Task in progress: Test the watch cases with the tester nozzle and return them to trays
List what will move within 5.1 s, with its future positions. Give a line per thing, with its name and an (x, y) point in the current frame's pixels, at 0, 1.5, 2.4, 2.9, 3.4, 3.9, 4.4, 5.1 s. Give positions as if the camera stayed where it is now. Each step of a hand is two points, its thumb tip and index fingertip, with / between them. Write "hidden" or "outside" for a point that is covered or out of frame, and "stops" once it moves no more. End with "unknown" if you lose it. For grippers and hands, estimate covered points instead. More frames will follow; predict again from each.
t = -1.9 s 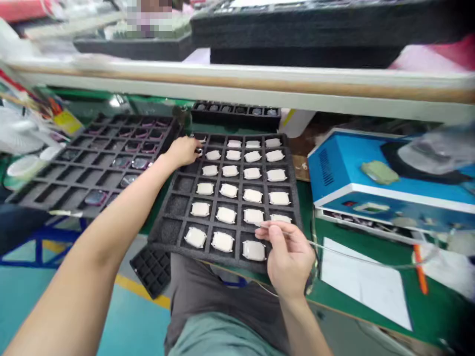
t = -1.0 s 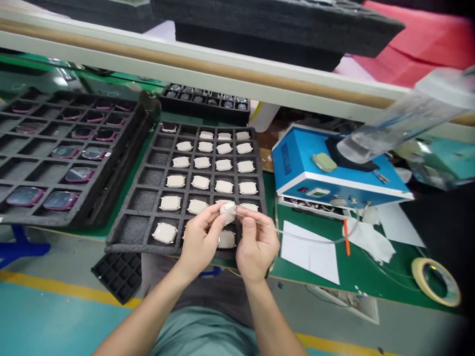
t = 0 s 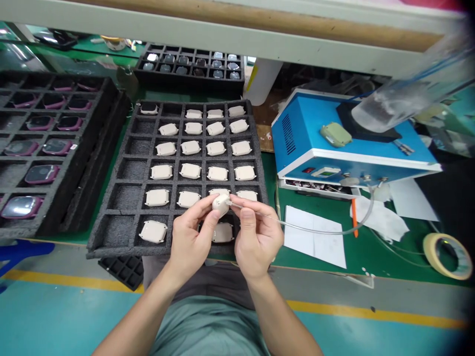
cream watch case: (221, 204) (220, 200) (218, 203) (219, 200) (219, 201) (219, 201) (217, 200) (169, 106)
cream watch case: (149, 109) (149, 109) (149, 109) (149, 109) (149, 109) (149, 109) (149, 109) (157, 119)
tester nozzle with clear tube: (309, 230) (317, 225) (314, 229) (317, 226) (318, 227) (317, 227) (318, 226) (327, 236)
left hand: (222, 210)/(222, 195) (221, 208)/(220, 193) (217, 211)/(221, 196) (219, 207)/(220, 193) (220, 208)/(219, 193) (220, 209)/(220, 195) (219, 208)/(218, 192) (184, 90)/(177, 85)

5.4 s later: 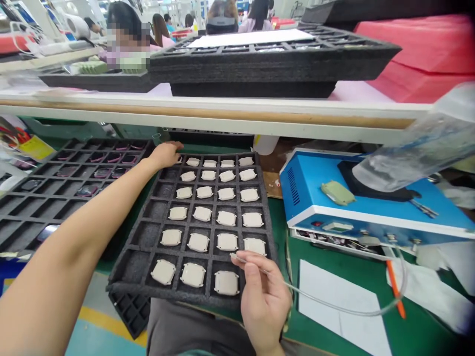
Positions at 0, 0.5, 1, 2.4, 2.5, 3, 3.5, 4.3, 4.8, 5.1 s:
cream watch case: (185, 178) (190, 191) (228, 258) (228, 255) (228, 255) (229, 254) stops
tester nozzle with clear tube: (332, 307) (334, 322) (320, 308) (314, 300) (315, 299) (313, 297) (315, 297) (323, 292) stops
left hand: (190, 152)/(186, 155) (187, 194)/(194, 183) (228, 262)/(227, 244) (230, 263)/(229, 245) (230, 263)/(230, 245) (230, 264)/(230, 245) (230, 263)/(230, 245) (227, 258)/(224, 239) stops
right hand: (250, 265)/(245, 262) (266, 264)/(261, 255) (252, 269)/(248, 262) (250, 265)/(245, 258) (250, 265)/(246, 258) (251, 265)/(246, 259) (250, 265)/(246, 259) (250, 260)/(243, 255) stops

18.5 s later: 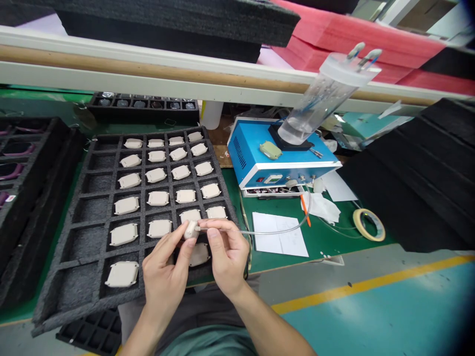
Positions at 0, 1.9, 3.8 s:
cream watch case: (191, 229) (170, 237) (156, 253)
tester nozzle with clear tube: (269, 232) (265, 244) (251, 250)
orange stick tool: (306, 212) (306, 212) (336, 237)
left hand: (191, 239)/(189, 222) (165, 234)/(171, 218) (147, 236)/(165, 233)
right hand: (212, 229)/(205, 227) (213, 229)/(207, 220) (329, 236)/(333, 249)

